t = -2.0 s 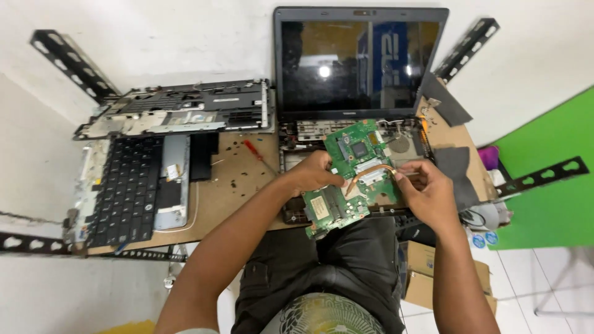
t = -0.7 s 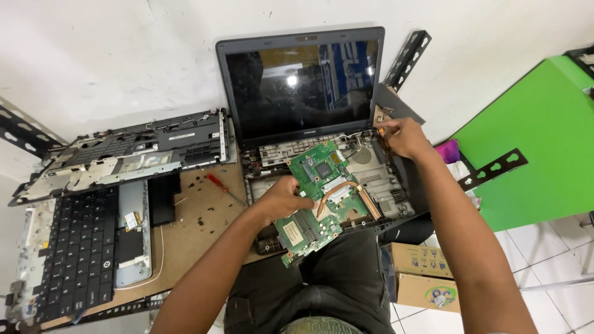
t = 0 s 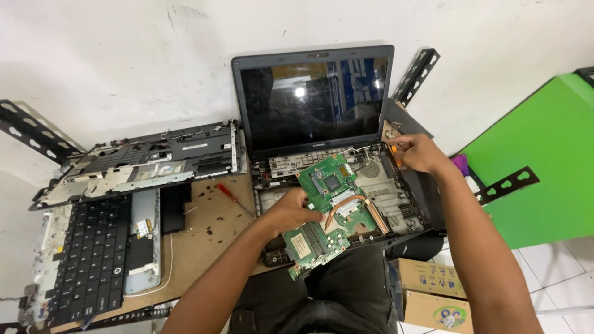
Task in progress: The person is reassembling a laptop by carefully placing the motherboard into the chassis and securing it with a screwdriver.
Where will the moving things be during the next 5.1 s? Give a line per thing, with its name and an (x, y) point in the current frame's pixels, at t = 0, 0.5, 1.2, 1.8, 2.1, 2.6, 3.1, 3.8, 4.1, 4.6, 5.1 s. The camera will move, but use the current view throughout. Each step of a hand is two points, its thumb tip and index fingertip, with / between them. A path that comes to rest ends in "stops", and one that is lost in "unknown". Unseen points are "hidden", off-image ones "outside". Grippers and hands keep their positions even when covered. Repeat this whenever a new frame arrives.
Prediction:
orange-handled screwdriver: (394, 150) (381, 158) (397, 133) (396, 167) (394, 168) (390, 174) (382, 176) (376, 173) (376, 174) (364, 175) (350, 171)
left hand: (322, 213)/(309, 212) (311, 216)/(313, 199) (311, 216)/(313, 200) (317, 214)/(315, 202) (319, 215)/(316, 202) (321, 215)/(316, 203) (321, 213)/(319, 202) (321, 220)/(308, 210) (321, 220)/(301, 206) (321, 219)/(307, 194) (319, 220)/(310, 203)
right hand: (397, 157)/(388, 144) (392, 154)/(384, 143) (394, 145)/(403, 122) (386, 170)/(401, 148) (381, 173)/(396, 151) (379, 178)/(389, 149) (369, 180)/(392, 146) (363, 179)/(384, 149) (370, 172)/(387, 144) (359, 172)/(379, 159) (341, 168)/(358, 159)

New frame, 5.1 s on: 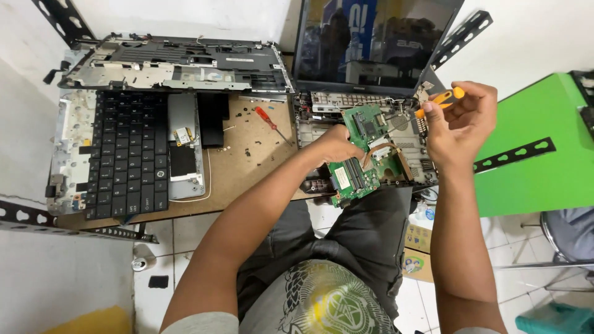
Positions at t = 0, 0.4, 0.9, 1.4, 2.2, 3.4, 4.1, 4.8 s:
orange-handled screwdriver: (438, 102) (434, 100) (428, 109) (435, 108) (441, 107) (443, 100) (446, 108) (448, 102)
left hand: (365, 156)/(349, 141) (363, 156)/(349, 145) (363, 155)/(349, 146) (364, 156)/(346, 134) (364, 155)/(343, 131) (355, 152)/(347, 138) (361, 150)/(334, 130) (364, 153)/(334, 133)
right hand: (429, 98)/(455, 89) (426, 91)/(448, 72) (437, 108)/(439, 86) (453, 103)/(446, 85) (447, 101)/(448, 90) (469, 89)/(453, 68) (470, 103)/(449, 71) (440, 94)/(434, 77)

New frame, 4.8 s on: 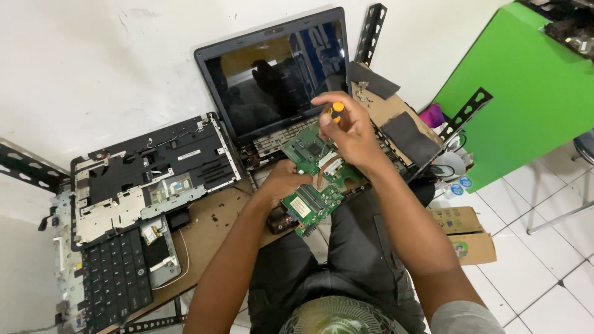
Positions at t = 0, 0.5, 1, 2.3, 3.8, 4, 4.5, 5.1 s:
green laptop motherboard: (317, 176) (317, 176) (318, 177) (318, 180) (317, 180) (316, 180) (310, 166) (310, 165)
orange-handled screwdriver: (335, 116) (334, 116) (329, 117) (317, 118) (330, 126) (334, 123) (326, 112) (320, 111)
left hand: (316, 176)/(293, 165) (314, 176)/(292, 165) (317, 176)/(296, 164) (313, 180)/(294, 163) (311, 180)/(294, 165) (312, 181)/(301, 174) (306, 169)/(297, 159) (305, 169)/(286, 156)
right hand: (322, 114)/(315, 101) (318, 111)/(330, 106) (338, 102)/(319, 101) (322, 110)/(306, 98) (334, 118)/(325, 112) (339, 113)/(329, 106) (331, 103)/(322, 99) (316, 105)/(323, 99)

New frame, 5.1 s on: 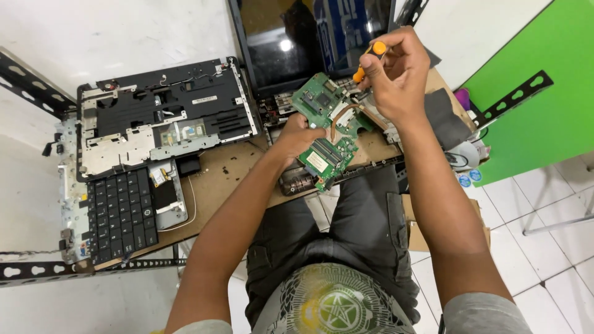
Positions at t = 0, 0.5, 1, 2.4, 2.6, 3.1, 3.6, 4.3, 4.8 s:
green laptop motherboard: (331, 130) (331, 130) (333, 129) (339, 122) stops
orange-handled screwdriver: (367, 65) (368, 64) (368, 60) (391, 90) (395, 87) (397, 88) (399, 92) (403, 89) (403, 88)
left hand: (328, 133)/(307, 117) (327, 135)/(305, 117) (328, 131)/(308, 116) (327, 130)/(326, 116) (320, 131)/(319, 117) (330, 133)/(327, 119) (321, 132)/(323, 121) (319, 126)/(325, 116) (316, 129)/(323, 114)
right hand: (365, 57)/(373, 51) (368, 47)/(380, 51) (363, 46)/(374, 49) (372, 110)/(375, 91) (373, 112)/(379, 93) (373, 114)/(382, 96) (379, 108)/(379, 103) (384, 107)/(383, 102) (381, 106)/(381, 99)

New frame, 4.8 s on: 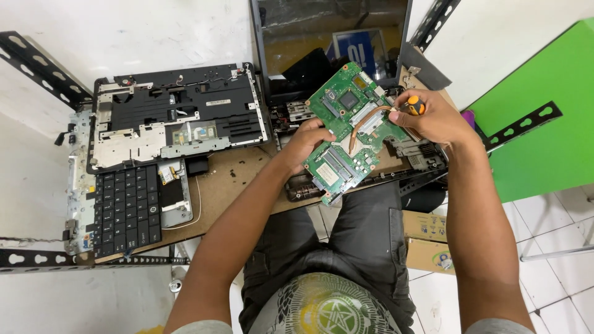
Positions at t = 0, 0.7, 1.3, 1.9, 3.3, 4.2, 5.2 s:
green laptop motherboard: (351, 133) (340, 140) (342, 136) (342, 138) (340, 143) (340, 144) (344, 149)
orange-handled screwdriver: (414, 106) (461, 61) (422, 83) (426, 83) (406, 53) (401, 63) (402, 67)
left hand: (325, 138)/(332, 125) (335, 140)/(332, 132) (327, 128)/(316, 141) (339, 126)/(332, 120) (348, 119)/(339, 107) (318, 103)/(315, 93) (339, 109)/(339, 99)
right hand: (391, 122)/(392, 115) (470, 42)/(455, 45) (452, 74)/(431, 74) (414, 78)/(432, 73) (396, 61)/(392, 51) (384, 66)/(386, 69) (388, 76)/(386, 75)

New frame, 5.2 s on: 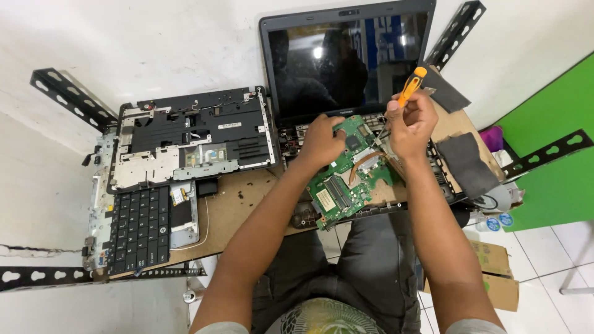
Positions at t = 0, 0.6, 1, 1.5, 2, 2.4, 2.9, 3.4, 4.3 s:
orange-handled screwdriver: (409, 90) (405, 93) (410, 96) (408, 92) (412, 93) (415, 99) (416, 101) (414, 95) (412, 99)
left hand: (345, 132)/(346, 121) (351, 137)/(352, 120) (373, 167)/(367, 148) (371, 170)/(366, 149) (371, 169)/(367, 149) (375, 159)/(372, 139) (385, 134)/(388, 129) (380, 133)/(370, 150) (382, 131)/(374, 138)
right hand: (394, 99)/(394, 98) (389, 102)/(390, 100) (391, 103)/(400, 107) (409, 99)/(390, 102) (408, 101)/(397, 102) (397, 107)/(404, 109) (399, 110)/(406, 113) (404, 106)/(394, 102) (396, 111)/(391, 107)

